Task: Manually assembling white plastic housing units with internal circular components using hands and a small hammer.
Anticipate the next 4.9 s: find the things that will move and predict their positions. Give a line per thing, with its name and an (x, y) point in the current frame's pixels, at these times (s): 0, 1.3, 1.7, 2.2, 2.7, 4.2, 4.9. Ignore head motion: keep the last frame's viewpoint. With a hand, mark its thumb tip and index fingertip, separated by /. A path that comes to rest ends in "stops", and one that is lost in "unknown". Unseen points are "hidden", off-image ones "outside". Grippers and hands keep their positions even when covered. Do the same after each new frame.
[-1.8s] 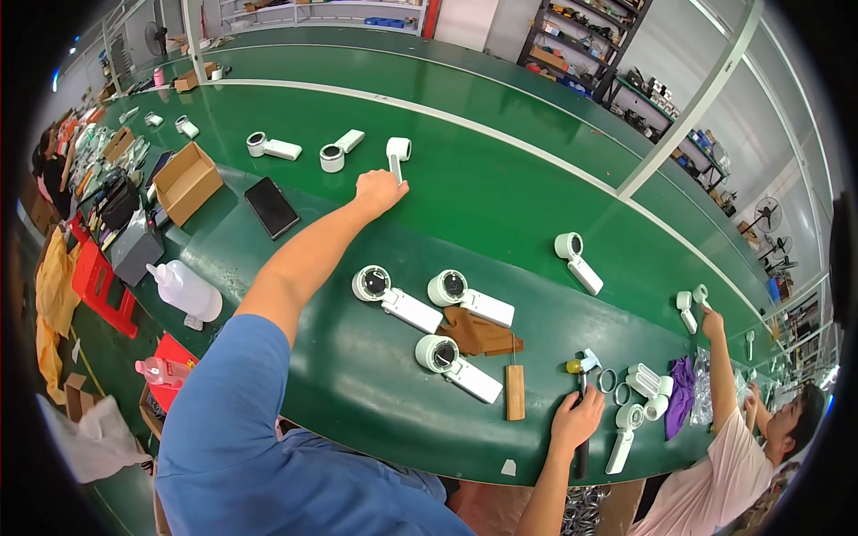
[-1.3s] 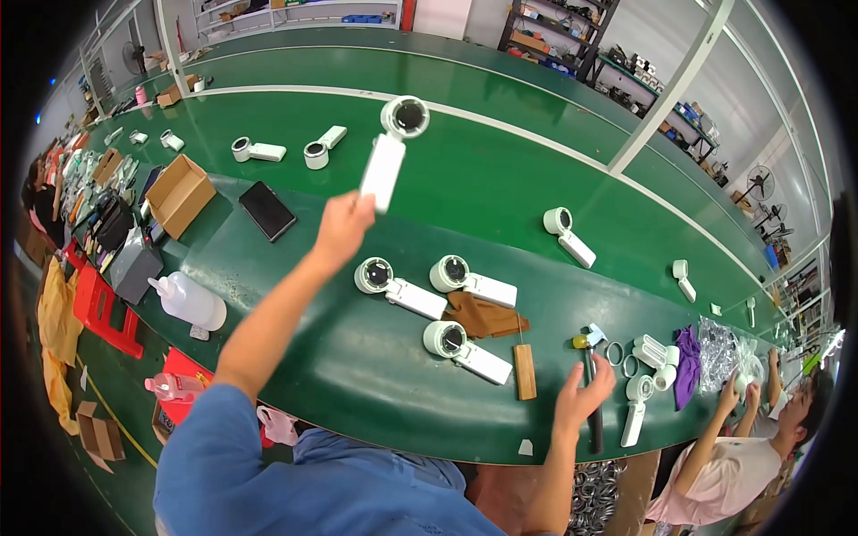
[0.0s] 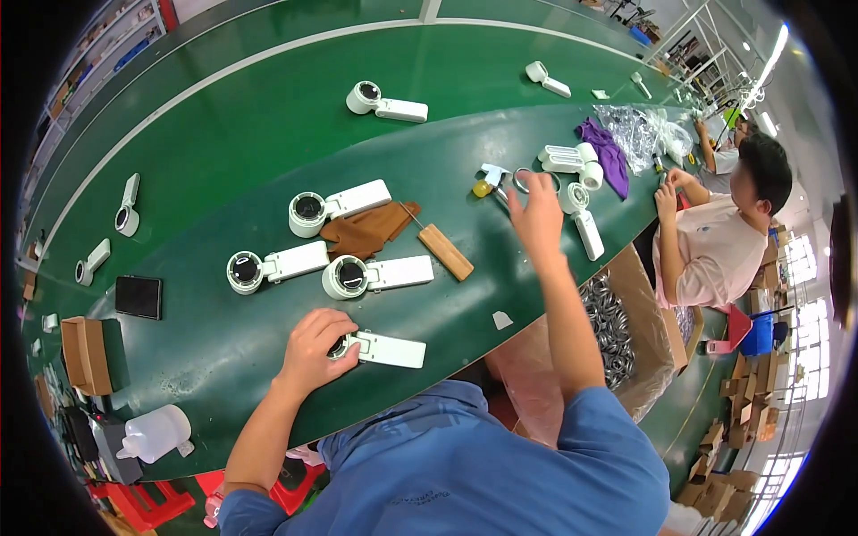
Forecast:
white plastic fan housing: (375, 350) (362, 350) (358, 346) (359, 349) (361, 350) (377, 367) (379, 363)
silver ring: (526, 181) (351, 305) (365, 330) (359, 350) (358, 352) (357, 360) (358, 345)
left hand: (354, 346)/(349, 330) (342, 335)/(328, 327) (346, 358)/(324, 320) (356, 366)/(321, 298) (356, 367)/(322, 298) (366, 380)/(318, 305) (369, 358)/(321, 313)
right hand: (510, 187)/(519, 180) (335, 286)/(330, 298) (360, 319)/(356, 330) (355, 343)/(358, 344) (354, 344)/(357, 344) (286, 342)/(320, 357) (305, 311)/(340, 330)

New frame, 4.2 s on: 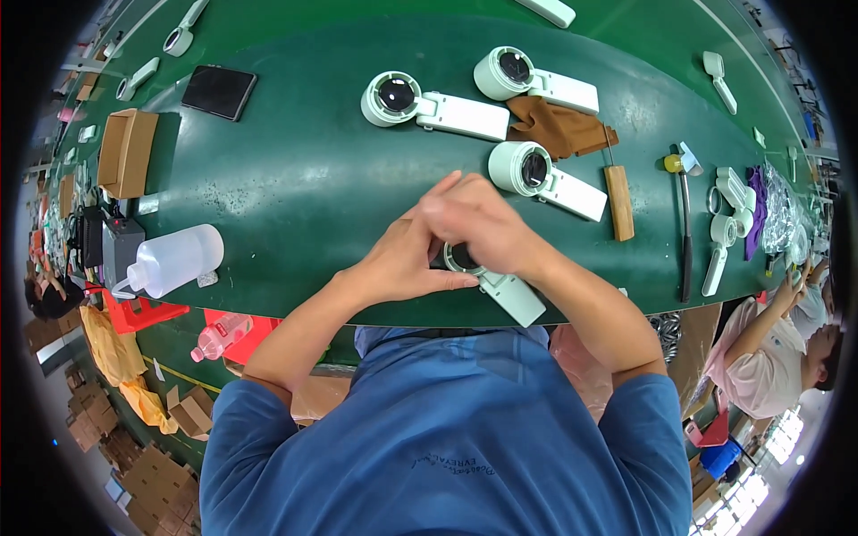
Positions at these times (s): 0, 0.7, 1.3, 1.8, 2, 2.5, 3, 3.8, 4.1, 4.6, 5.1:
white plastic fan housing: (493, 281) (492, 278) outside outside outside outside outside stops
small hammer with yellow tip: (686, 220) (686, 220) (691, 216) (623, 198) (614, 219) stops
bunch of silver rings: hidden hidden hidden hidden hidden hidden hidden hidden hidden (738, 302) (678, 175)
white plastic fan housing shell: (719, 252) (719, 252) (719, 252) (719, 252) (719, 252) (758, 263) (753, 243) stops
left hand: (467, 285)/(455, 175) (483, 262)/(459, 187) outside outside outside outside (328, 44)/(314, 34) (272, 39)/(264, 31) (282, 44)/(275, 34) stops
right hand: (422, 213)/(449, 246) (459, 181)/(483, 223) (680, 242)/(698, 240) (598, 230)/(614, 212) (685, 239)/(712, 239) (725, 249)/(742, 249) (598, 344)/(615, 339) (593, 311)/(603, 302) (611, 337)/(618, 325) (727, 302)/(732, 288) (688, 190)/(684, 161)

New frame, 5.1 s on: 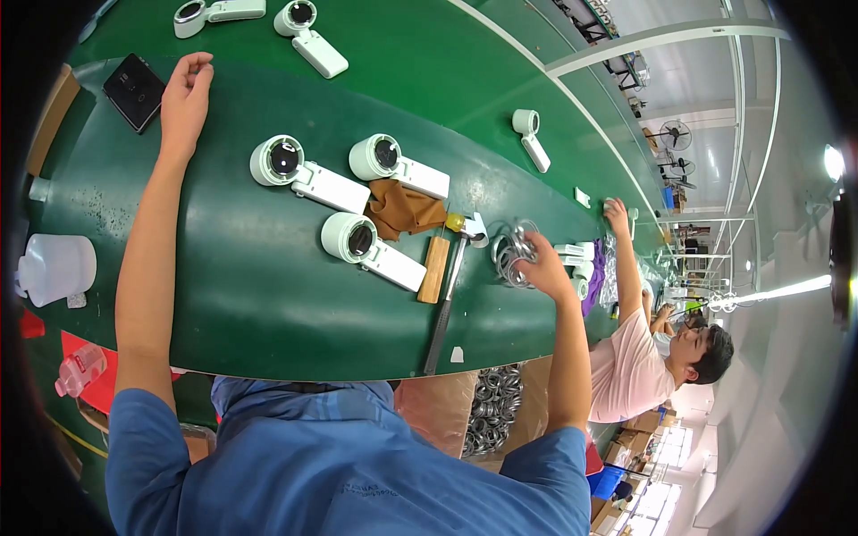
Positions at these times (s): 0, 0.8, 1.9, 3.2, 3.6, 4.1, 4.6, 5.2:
white plastic fan housing: (310, 39) (310, 39) (310, 39) (310, 39) (310, 39) (310, 39) (202, 9) (252, 250)
left hand: (207, 66)/(208, 57) (428, 376)/(454, 372) (493, 349)/(511, 336) (435, 390)/(445, 380) (487, 433)/(490, 421) (243, 9)/outside outside (276, 345)/(145, 291)
right hand: (523, 264)/(521, 240) (427, 429)/(445, 427) (450, 428)/(452, 426) (513, 258)/(528, 232) (540, 285)/(545, 284) (511, 301)/(509, 309) (487, 315)/(484, 320) (303, 322)/(323, 246)

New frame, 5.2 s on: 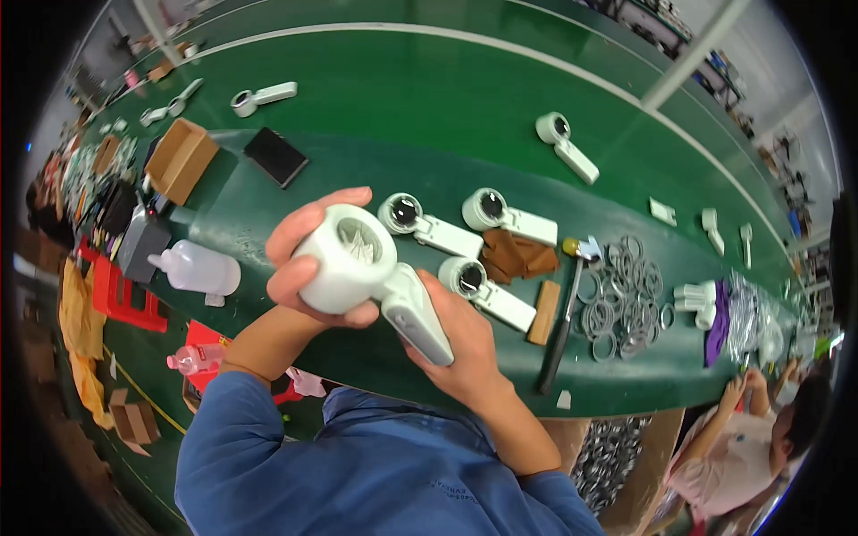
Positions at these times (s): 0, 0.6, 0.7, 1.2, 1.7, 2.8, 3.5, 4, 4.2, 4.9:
white plastic fan housing: (379, 277) (414, 301) (419, 325) (446, 358) (445, 349) (440, 322) (440, 322) (442, 351) stops
silver ring: hidden (612, 343) (612, 343) (612, 343) (558, 345) (420, 315) (440, 328) stops
left hand: (371, 325)/(284, 256) (427, 293)/(417, 240) (425, 316)/(429, 276) (439, 344)/(458, 319) (426, 328)/(435, 306) (425, 302)/(436, 285) (426, 348)/(428, 325) (422, 353)/(460, 301) (425, 349)/(461, 296) (423, 349)/(462, 291)
right hand: (411, 335)/(426, 268) (436, 348)/(431, 326) (446, 355)/(439, 342) (563, 361)/(577, 355) (549, 372)/(554, 371) (427, 341)/(434, 324) (456, 346)/(462, 340) (446, 352)/(449, 349) stops

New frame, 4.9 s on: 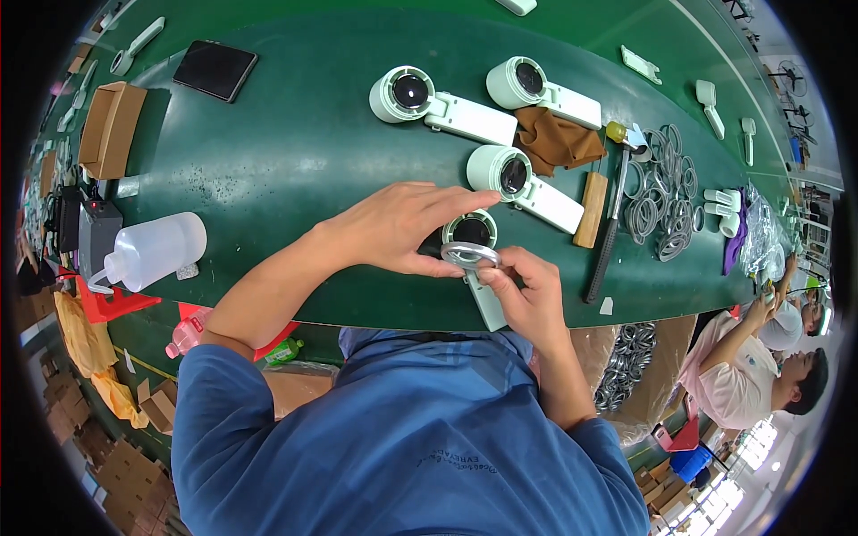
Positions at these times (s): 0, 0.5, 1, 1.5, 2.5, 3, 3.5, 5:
white plastic fan housing: (479, 272) (480, 271) (481, 273) (479, 277) (460, 278) (472, 283) stops
small hammer with yellow tip: (615, 212) (615, 212) (615, 212) (615, 212) (615, 212) (626, 211) (575, 255) (586, 268)
left hand: (449, 270)/(495, 193) (454, 270)/(492, 178) (457, 273)/(492, 210) (484, 235)/(488, 208) (459, 218)/(466, 211) (483, 261)/(471, 208) (490, 262)/(461, 187) (486, 265)/(466, 191)
right hand: (482, 270)/(482, 265) (514, 244)/(521, 218) (487, 238)/(489, 227) (493, 231)/(488, 220) (613, 202)/(620, 197) (626, 167)/(634, 159) (572, 265)/(572, 238) (573, 270)/(569, 250)

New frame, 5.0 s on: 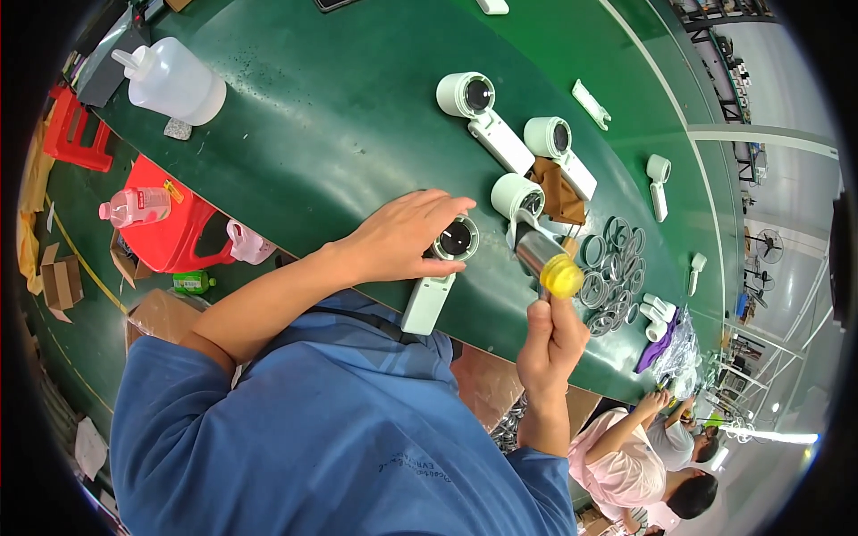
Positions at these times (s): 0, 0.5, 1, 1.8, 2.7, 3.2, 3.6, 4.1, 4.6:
white plastic fan housing: (440, 273) (434, 275) (434, 273) (406, 280) outside stops
white plastic fan housing: (492, 5) (492, 5) (492, 5) (492, 5) (492, 5) outside outside (416, 195) (412, 241)
small hammer with yellow tip: (547, 295) (526, 294) (529, 300) (503, 294) (490, 272) (490, 273) (519, 264) stops
silver ring: (454, 239) (452, 240) (451, 240) (405, 232) outside stops
left hand: (456, 266)/(472, 195) (454, 266)/(471, 173) (447, 267)/(468, 215) (410, 255)/(424, 202) outside outside outside (394, 193)/(364, 96) (421, 205)/(431, 176)
right hand: (537, 292)/(538, 277) (513, 281)/(514, 269) (515, 305)/(514, 297) (497, 292)/(505, 278) (467, 263)/(478, 249) (469, 262)/(479, 250) (484, 266)/(514, 246) (383, 256)/(425, 213) (501, 284)/(516, 262)

